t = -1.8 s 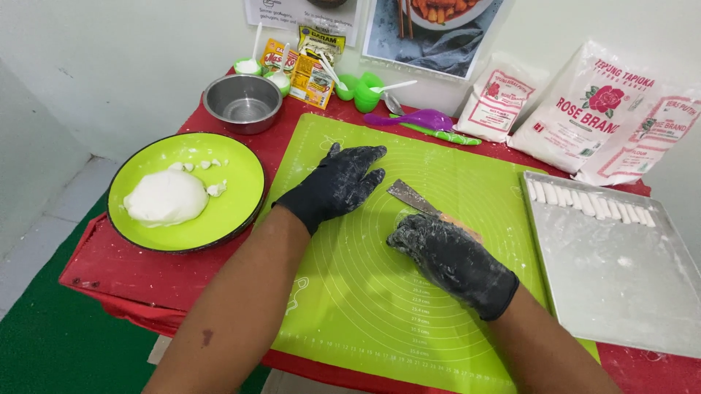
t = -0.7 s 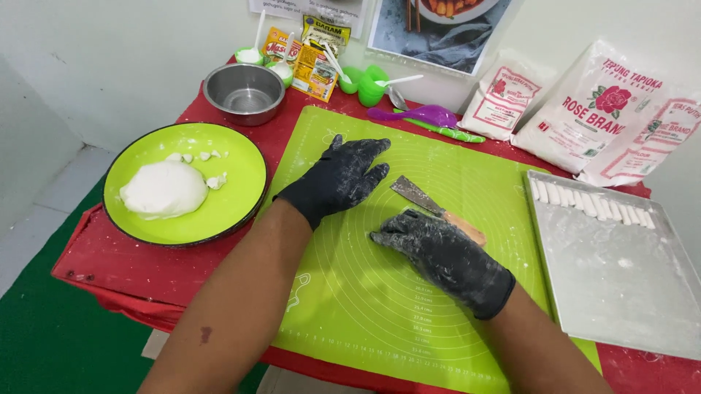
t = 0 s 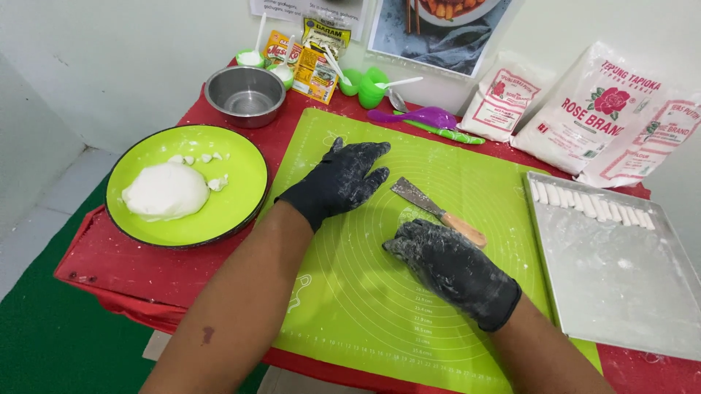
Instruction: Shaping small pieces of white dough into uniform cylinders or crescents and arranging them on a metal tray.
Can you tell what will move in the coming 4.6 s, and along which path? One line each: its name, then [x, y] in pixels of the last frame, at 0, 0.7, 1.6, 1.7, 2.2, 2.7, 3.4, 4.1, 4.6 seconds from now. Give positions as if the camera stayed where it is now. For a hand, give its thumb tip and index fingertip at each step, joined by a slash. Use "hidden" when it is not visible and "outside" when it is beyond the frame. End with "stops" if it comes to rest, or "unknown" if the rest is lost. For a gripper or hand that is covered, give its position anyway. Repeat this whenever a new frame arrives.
left hand: [388, 169]/[388, 147] [388, 186]/[389, 157] [396, 178]/[395, 148] [403, 180]/[402, 150] [418, 192]/[416, 164] [412, 190]/[411, 164] [376, 146]/[378, 124] [187, 106]/[163, 69] [114, 188]/[110, 171]
right hand: [386, 259]/[383, 246] [414, 206]/[409, 202] [206, 133]/[203, 132] [200, 144]/[198, 137] [201, 203]/[173, 172] [203, 199]/[194, 177] [268, 45]/[243, 28] [296, 193]/[291, 166] [254, 181]/[266, 191]

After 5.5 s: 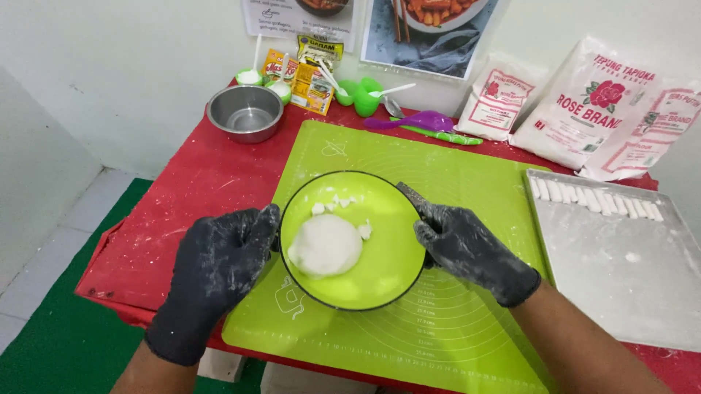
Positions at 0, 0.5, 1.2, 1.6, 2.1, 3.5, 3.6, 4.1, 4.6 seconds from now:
green plate with black rim: [353, 240] [344, 246] [349, 253] [349, 255] [351, 252] [346, 253] stops
large lump of white dough: [326, 245] [318, 251] [300, 267] [297, 261] [306, 258] [306, 258] [304, 258] [304, 258] [310, 258]
left hand: [273, 214]/[264, 252] [282, 195]/[286, 182] [314, 197]/[319, 194] [313, 204]/[320, 195] [310, 206]/[320, 193] [309, 200]/[318, 196] stops
right hand: [408, 226]/[399, 214] [370, 238]/[370, 197] [303, 285]/[277, 251] [321, 285]/[301, 263] [350, 285]/[321, 270] [353, 278]/[323, 270] [339, 288]/[320, 268] [348, 280]/[315, 266] [321, 267]/[319, 250]

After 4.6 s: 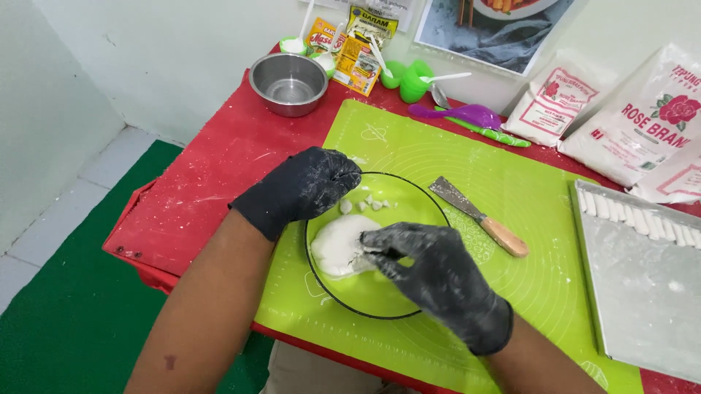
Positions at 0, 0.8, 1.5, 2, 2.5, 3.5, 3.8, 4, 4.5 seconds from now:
green plate with black rim: [378, 244] [379, 245] [377, 246] [377, 247] [377, 244] [246, 198] [223, 200] stops
large lump of white dough: [344, 244] [344, 244] [344, 244] [344, 244] [344, 244] [222, 211] [201, 214] stops
left hand: [349, 184]/[356, 180] [352, 178]/[359, 177] [361, 174]/[365, 173] [351, 182]/[359, 176] [358, 172]/[361, 174] [214, 143]/[220, 134] [193, 148]/[199, 141] [185, 161]/[196, 139] [462, 176]/[484, 155]
right hand: [363, 257]/[363, 240] [405, 232]/[393, 216] [397, 256]/[393, 233] [401, 258]/[392, 235] [410, 245]/[408, 220] [446, 185]/[434, 167] [438, 183]/[419, 180] [442, 178]/[427, 194] [546, 142]/[530, 169]

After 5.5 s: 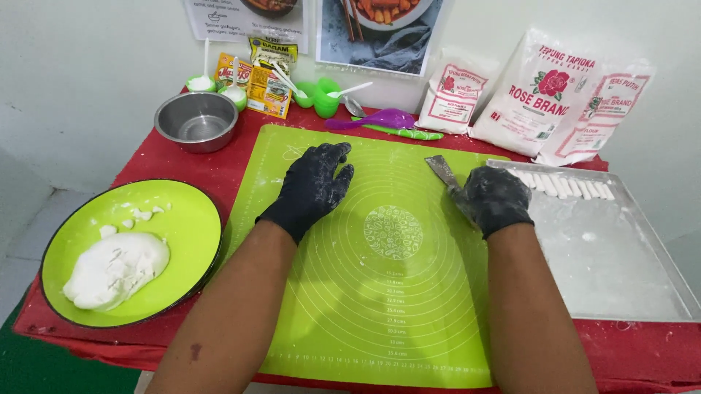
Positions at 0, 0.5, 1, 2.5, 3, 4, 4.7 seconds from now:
small piece of white dough: hidden [389, 175] hidden hidden hidden [343, 166] hidden
left hand: [351, 170]/[348, 150] [355, 143]/[369, 134] [328, 139]/[373, 110] [365, 143]/[384, 145] [371, 149]/[385, 154] [332, 145]/[349, 155] [354, 135]/[376, 136]
right hand: [445, 186]/[460, 192] [380, 188]/[374, 170] [384, 143]/[381, 102] [414, 141]/[402, 179] [362, 177]/[369, 126] [368, 184]/[372, 138] [382, 169]/[379, 191]

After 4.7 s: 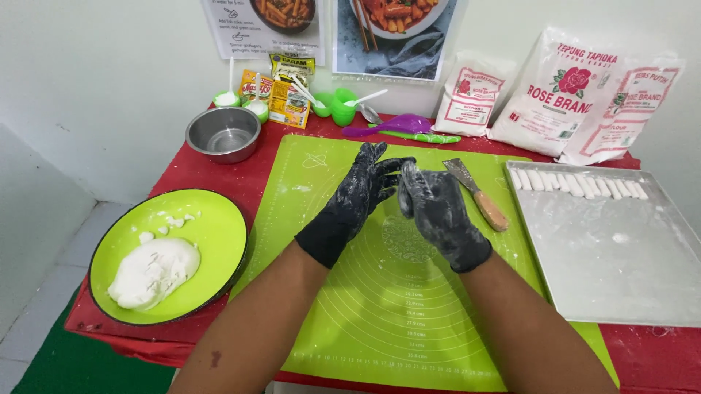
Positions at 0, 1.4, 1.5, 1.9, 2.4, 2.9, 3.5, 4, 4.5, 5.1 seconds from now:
small piece of white dough: hidden [373, 164] [374, 165] hidden hidden hidden hidden hidden [395, 176] [374, 160]
left hand: [370, 141]/[392, 141] [392, 161]/[394, 159] [390, 163]/[392, 155] [370, 161]/[374, 156] [358, 140]/[388, 151] [363, 142]/[388, 146] [361, 143]/[390, 147] [360, 141]/[389, 143] [360, 142]/[386, 144] [395, 158]/[394, 147]
right hand: [398, 173]/[395, 195] [377, 186]/[398, 137] [376, 188]/[395, 137] [374, 189]/[384, 138] [378, 187]/[364, 161] [398, 166]/[389, 182] [378, 172]/[369, 174] [389, 171]/[379, 175] [380, 173]/[379, 157] [388, 179]/[393, 138]

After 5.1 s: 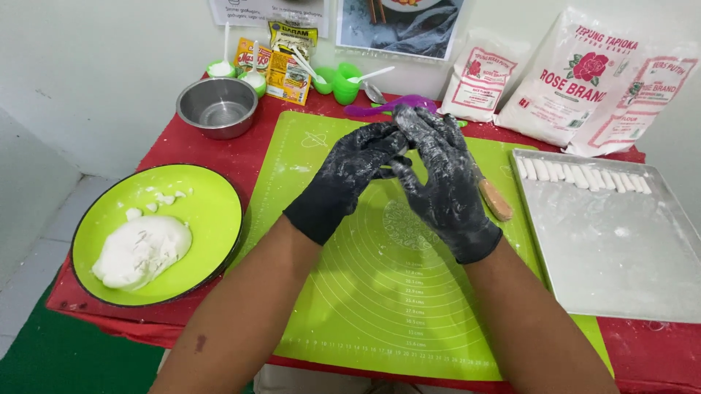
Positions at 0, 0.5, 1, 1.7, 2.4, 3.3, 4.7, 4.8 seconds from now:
metal scraper with wooden handle: [486, 190] [486, 190] [479, 167] [323, 214] [349, 230] [415, 213] [416, 252] [436, 246]
small piece of white dough: [378, 140] [362, 128] hidden hidden hidden hidden hidden hidden
left hand: [400, 139]/[399, 127] [364, 123]/[377, 111] [340, 136]/[344, 118] [318, 259]/[303, 239] [314, 259]/[297, 235] [309, 259]/[295, 235] [348, 268]/[341, 243] [344, 266]/[337, 242]
right hand: [393, 161]/[400, 116] [471, 157]/[481, 135] [483, 187]/[475, 161] [338, 217]/[324, 208] [370, 238]/[354, 227] [444, 225]/[426, 207] [436, 258]/[418, 243] [454, 254]/[437, 242]

